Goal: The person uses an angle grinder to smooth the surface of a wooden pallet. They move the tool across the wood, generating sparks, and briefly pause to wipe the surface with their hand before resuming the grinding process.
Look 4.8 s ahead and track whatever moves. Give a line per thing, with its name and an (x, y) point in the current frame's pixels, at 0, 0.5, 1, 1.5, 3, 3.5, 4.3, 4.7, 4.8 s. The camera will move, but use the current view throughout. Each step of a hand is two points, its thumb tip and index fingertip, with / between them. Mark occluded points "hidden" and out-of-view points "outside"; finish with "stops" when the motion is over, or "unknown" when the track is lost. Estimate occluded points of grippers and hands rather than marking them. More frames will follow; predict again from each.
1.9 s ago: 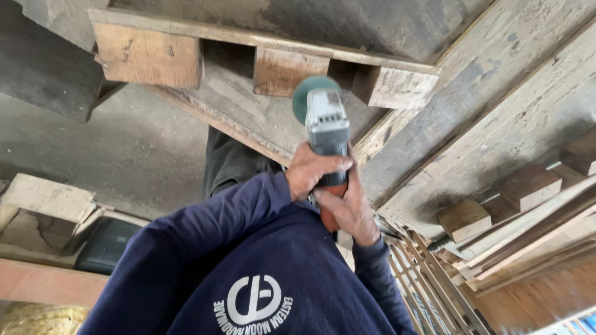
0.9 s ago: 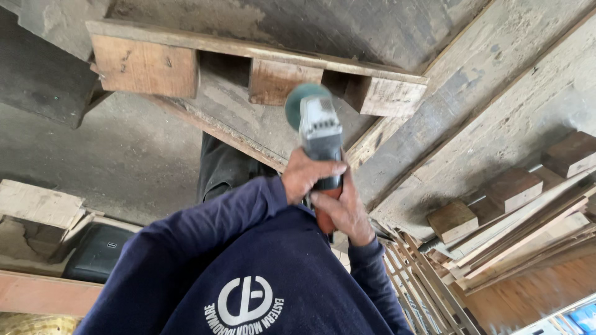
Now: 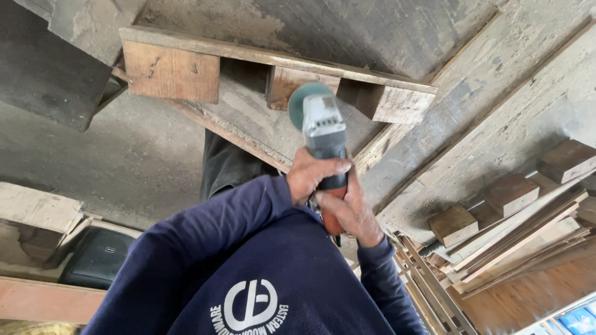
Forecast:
angle grinder with green disc: (326, 146) (331, 158) (333, 141) (308, 141) (314, 131) (312, 108) (312, 111) (313, 122) (319, 131)
left hand: (345, 167)/(347, 158) (352, 170)/(352, 158) (349, 169)/(350, 158) (325, 157)/(333, 138) (332, 141)/(334, 113) (334, 135)/(340, 114) (331, 138)/(337, 110) (333, 139)/(339, 118) (336, 146)/(342, 126)
right hand: (321, 198)/(335, 157) (321, 198)/(349, 150) (322, 194)/(348, 149) (310, 188)/(335, 130) (325, 173)/(335, 107) (331, 164)/(337, 99) (325, 163)/(333, 97) (318, 173)/(331, 109) (318, 181)/(335, 117)

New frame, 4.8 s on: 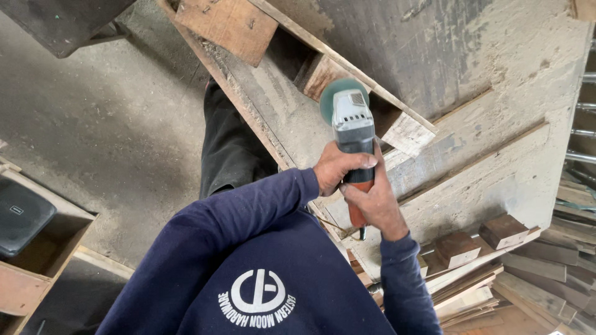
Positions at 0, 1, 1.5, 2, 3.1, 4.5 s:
angle grinder with green disc: (355, 140) (340, 150) (343, 113) (300, 75) (305, 118) (295, 121)
left hand: (370, 157)/(373, 143) (355, 169)/(357, 159) (357, 135)/(358, 125) (318, 93)/(321, 79) (322, 136)/(325, 125) (309, 142)/(312, 134)
right hand: (340, 184)/(372, 132) (326, 194)/(355, 151) (327, 161)/(358, 116) (297, 135)/(325, 78) (293, 168)/(323, 119) (279, 172)/(306, 128)

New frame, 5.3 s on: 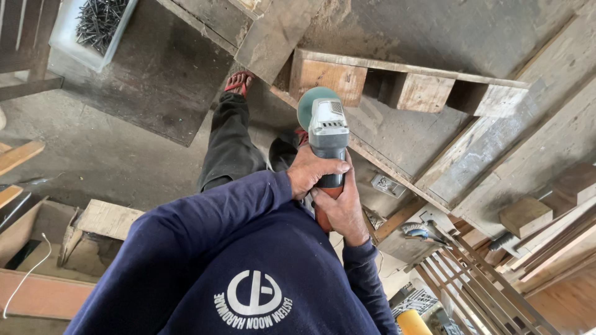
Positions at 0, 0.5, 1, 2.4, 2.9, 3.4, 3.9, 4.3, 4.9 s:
angle grinder with green disc: (328, 144) (326, 151) (347, 156) (337, 158) (331, 140) (335, 139) (334, 135) (334, 138) (334, 141)
left hand: (344, 166)/(344, 152) (341, 169)/(335, 143) (360, 177)/(360, 163) (353, 178)/(353, 162) (351, 159)/(352, 148) (353, 155)/(355, 144) (352, 155)/(352, 144) (353, 156)/(352, 149) (351, 160)/(350, 153)
right hand: (314, 190)/(342, 149) (312, 192)/(342, 150) (329, 193)/(360, 157) (323, 199)/(357, 158) (320, 185)/(349, 141) (327, 182)/(351, 140) (323, 182)/(351, 137) (322, 181)/(350, 138) (325, 188)/(351, 143)

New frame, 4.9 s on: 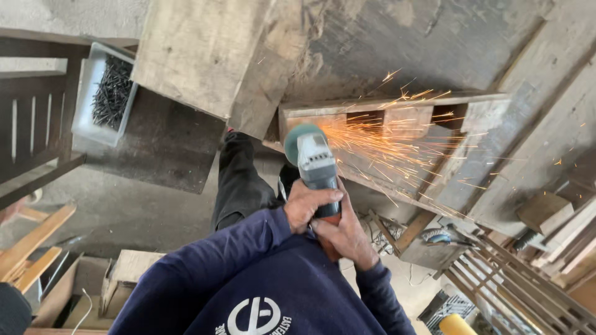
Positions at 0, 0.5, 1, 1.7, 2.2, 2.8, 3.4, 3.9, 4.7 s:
angle grinder with green disc: (319, 177) (319, 181) (319, 167) (333, 159) (340, 152) (344, 143) (344, 146) (324, 155) (325, 170)
left hand: (337, 194)/(336, 186) (337, 193)/(336, 182) (337, 191)/(338, 182) (351, 173)/(353, 161) (355, 169)/(357, 151) (358, 164)/(361, 149) (360, 162)/(362, 147) (341, 176)/(343, 170) (342, 174)/(343, 165)
right hand: (316, 223)/(336, 176) (315, 224)/(336, 174) (315, 219)/(334, 175) (330, 201)/(353, 151) (346, 195)/(364, 143) (346, 191)/(364, 138) (343, 190)/(362, 140) (325, 209)/(340, 167) (322, 207)/(341, 165)

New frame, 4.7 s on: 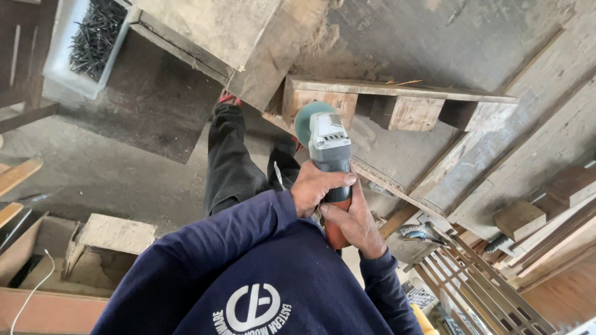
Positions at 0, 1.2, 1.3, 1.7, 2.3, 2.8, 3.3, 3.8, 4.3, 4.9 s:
angle grinder with green disc: (332, 160) (351, 146) (345, 164) (354, 162) (349, 148) (400, 139) (361, 162) (344, 178) (340, 171) (331, 174)
left hand: (350, 166)/(352, 156) (366, 173)/(366, 168) (366, 170)/(366, 162) (373, 175)/(371, 167) (371, 161)/(369, 148) (416, 160)/(416, 149) (380, 183)/(378, 174) (364, 193)/(362, 182) (363, 187)/(362, 178) (351, 186)/(350, 169)
right hand: (325, 198)/(348, 156) (340, 199)/(352, 169) (338, 201)/(356, 164) (346, 203)/(359, 172) (342, 192)/(365, 144) (384, 184)/(418, 138) (351, 208)/(366, 171) (336, 221)/(361, 174) (333, 213)/(345, 184) (324, 214)/(347, 170)

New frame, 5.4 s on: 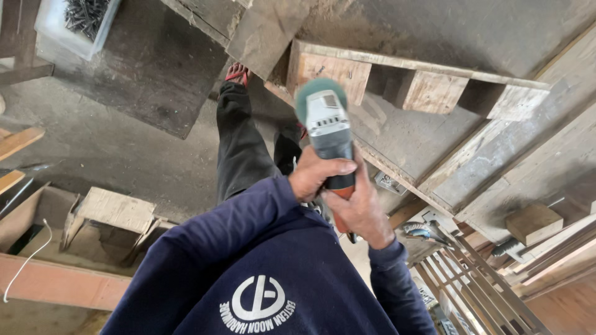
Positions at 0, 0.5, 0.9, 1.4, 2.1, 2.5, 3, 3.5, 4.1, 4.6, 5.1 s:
angle grinder with green disc: (332, 145) (348, 111) (342, 128) (353, 121) (338, 160) (331, 154) (354, 151) (371, 154) (410, 162) (411, 150) (417, 139)
left hand: (351, 167)/(354, 152) (367, 135)/(370, 114) (364, 129)/(368, 106) (370, 149)/(372, 131) (355, 181)/(353, 161) (351, 176)/(353, 164) (370, 175)/(372, 161) (382, 176)/(382, 168) (418, 182)/(415, 172) (431, 167)/(429, 157) (434, 162)/(432, 146)
right hand: (324, 192)/(354, 144) (349, 162)/(373, 99) (352, 169)/(367, 106) (346, 174)/(377, 121) (325, 201)/(361, 158) (320, 202)/(356, 153) (334, 195)/(373, 151) (347, 196)/(384, 159) (386, 192)/(419, 163) (391, 188)/(435, 151) (395, 174)/(442, 139)

